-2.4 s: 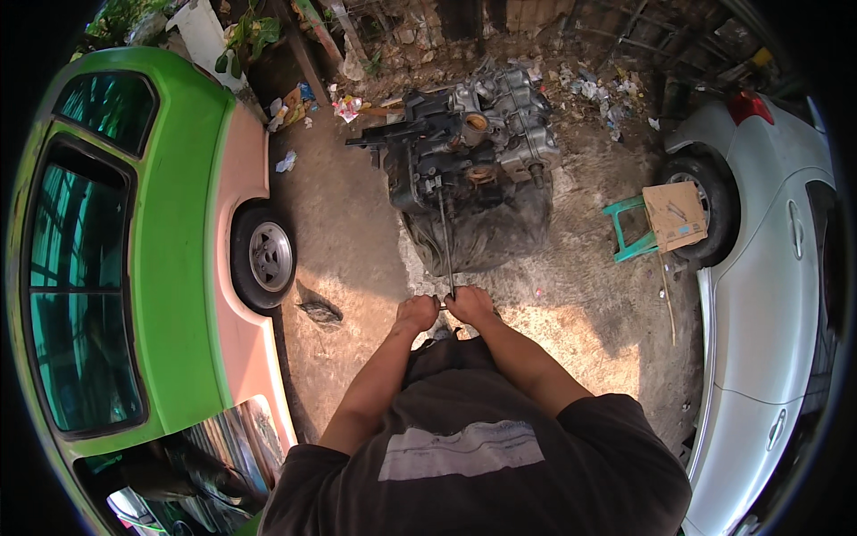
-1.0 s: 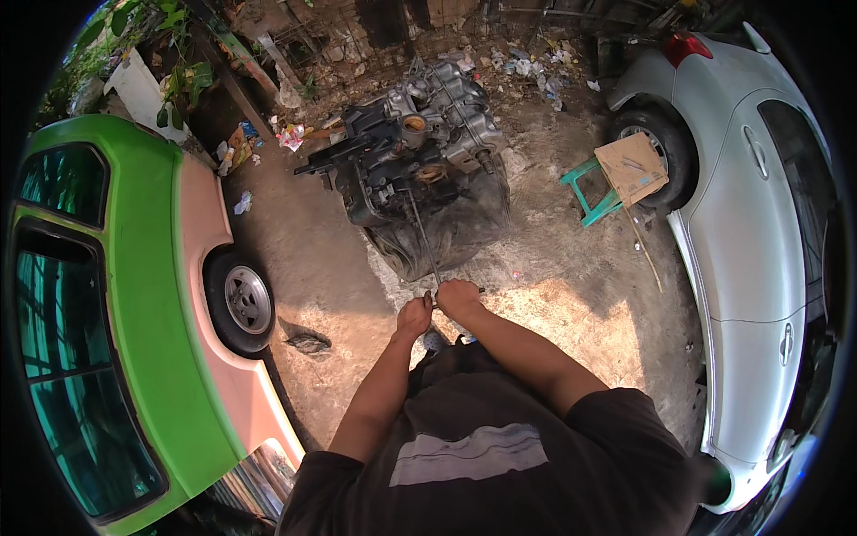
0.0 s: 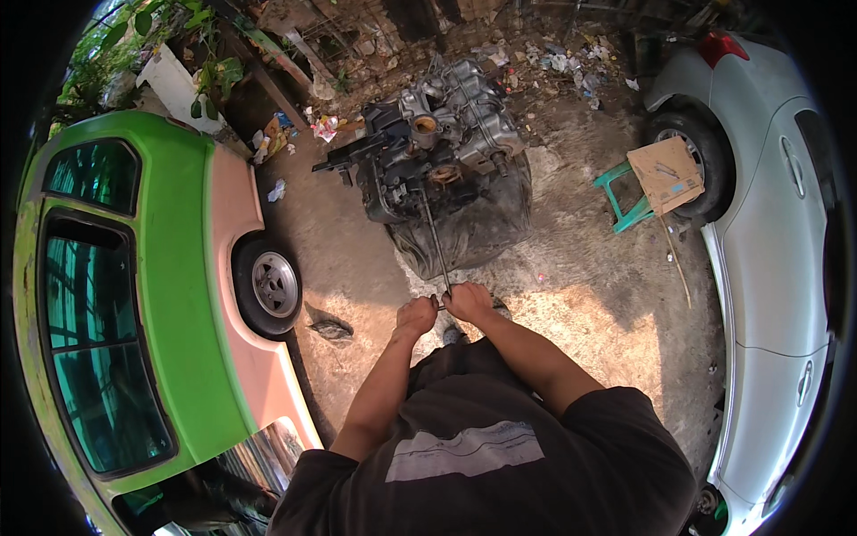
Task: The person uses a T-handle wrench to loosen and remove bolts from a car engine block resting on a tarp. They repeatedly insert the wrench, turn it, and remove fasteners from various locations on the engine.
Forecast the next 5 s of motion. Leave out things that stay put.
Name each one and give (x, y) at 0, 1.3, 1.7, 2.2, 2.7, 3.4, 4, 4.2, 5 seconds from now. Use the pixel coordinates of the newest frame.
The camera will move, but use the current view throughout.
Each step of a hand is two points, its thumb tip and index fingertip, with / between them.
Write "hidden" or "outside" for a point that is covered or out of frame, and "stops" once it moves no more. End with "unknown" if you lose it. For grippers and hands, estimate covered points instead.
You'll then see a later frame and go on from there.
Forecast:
metal T-handle wrench: (439, 252) (463, 256) (465, 252) stops
left hand: (436, 296)/(426, 309) (457, 297)/(449, 312) (461, 296)/(454, 311) (464, 294)/(462, 309) (466, 292)/(464, 308) (475, 304)/(473, 305) stops
right hand: (445, 297)/(457, 298) (467, 297)/(477, 299) (472, 294)/(483, 297) (476, 298)/(482, 298) stops

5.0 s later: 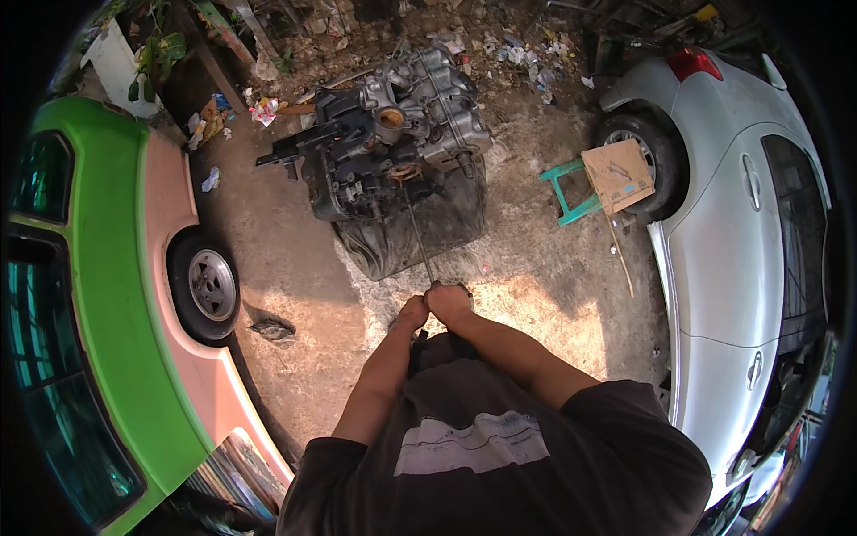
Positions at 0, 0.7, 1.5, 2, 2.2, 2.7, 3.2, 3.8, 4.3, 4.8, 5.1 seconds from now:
left hand: (429, 298)/(425, 305) (423, 293)/(422, 309) (412, 301)/(410, 316) (408, 299)/(404, 312) (406, 299)/(401, 312) (406, 299)/(402, 311) (409, 298)/(405, 311) stops
right hand: (436, 299)/(439, 298) (432, 300)/(436, 297) (426, 302)/(430, 297) (421, 300)/(429, 294) stops

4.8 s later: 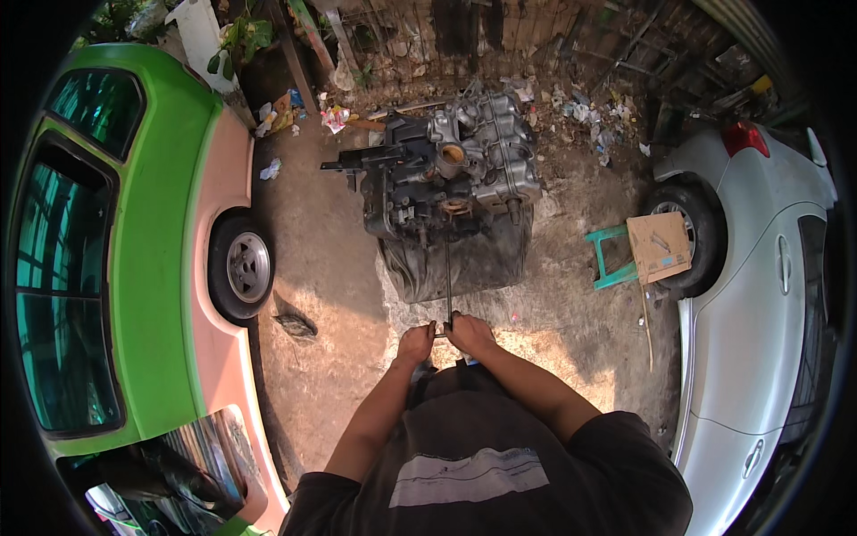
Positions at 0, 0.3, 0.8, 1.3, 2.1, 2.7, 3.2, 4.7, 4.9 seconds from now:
left hand: (435, 323)/(428, 336) (436, 321)/(433, 335) (445, 326)/(441, 340) (443, 336)/(437, 339) (433, 331)/(425, 344) (433, 330)/(426, 342) (424, 336)/(415, 348) (421, 329)/(414, 339) (421, 328)/(414, 339)
right hand: (448, 326)/(457, 324) (444, 327)/(450, 327) (451, 330)/(457, 327) (447, 330)/(453, 327) (442, 333)/(448, 330) (443, 329)/(450, 327) (435, 338)/(441, 334) (430, 329)/(439, 328) (432, 329)/(441, 327)

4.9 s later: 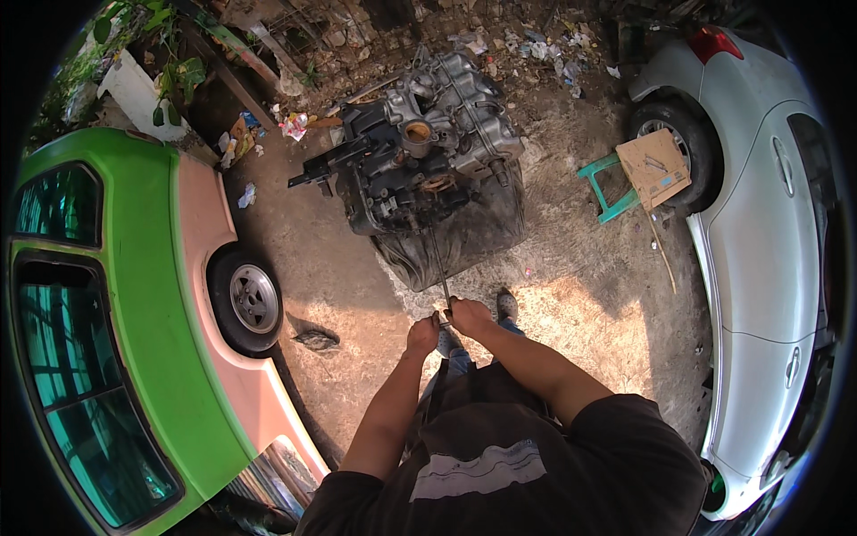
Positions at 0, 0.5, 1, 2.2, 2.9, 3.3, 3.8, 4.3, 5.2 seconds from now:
metal T-handle wrench: (442, 268) (439, 268) (439, 268) (450, 272) (443, 272) (441, 272) (440, 274) (444, 272) (420, 289)
left hand: (437, 313)/(434, 325) (436, 313)/(432, 326) (435, 313)/(431, 326) (454, 314)/(450, 330) (446, 320)/(438, 333) (441, 322)/(432, 333) (439, 324)/(431, 336) (442, 323)/(432, 334) (424, 341)/(417, 350)
right hand: (448, 312)/(457, 307) (447, 313)/(454, 308) (445, 312)/(454, 308) (460, 310)/(470, 307) (451, 309)/(461, 311) (450, 313)/(459, 312) (448, 318)/(456, 315) (449, 318)/(456, 315) (433, 334)/(441, 330)

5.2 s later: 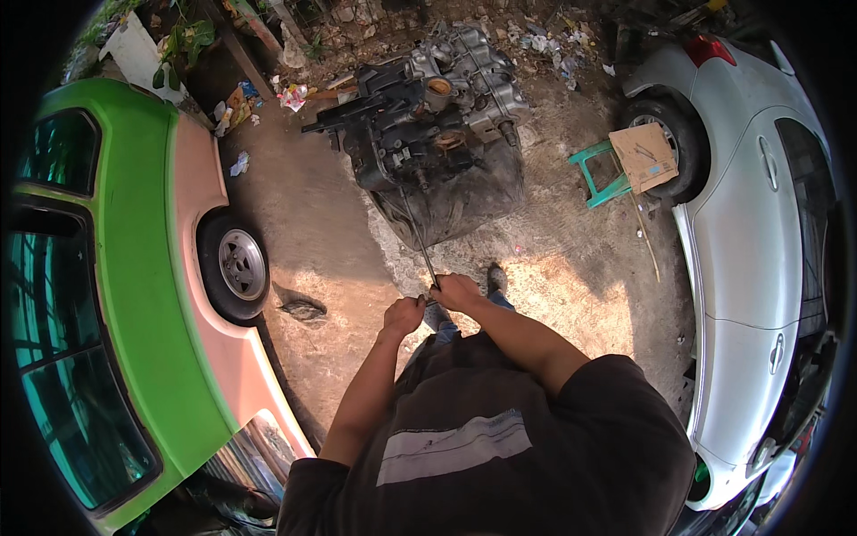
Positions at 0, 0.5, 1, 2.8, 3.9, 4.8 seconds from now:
metal T-handle wrench: (422, 245) (428, 241) (427, 222) (424, 240) stops
left hand: (424, 297)/(415, 309) (426, 291)/(416, 301) (423, 274)/(413, 284) (397, 176)/(398, 172) (400, 164)/(406, 163) (400, 165)/(404, 164)
right hand: (435, 290)/(441, 288) (437, 285)/(446, 283) (436, 268)/(445, 267) (450, 298)/(454, 273) (431, 276)/(445, 271) (438, 277)/(447, 273)

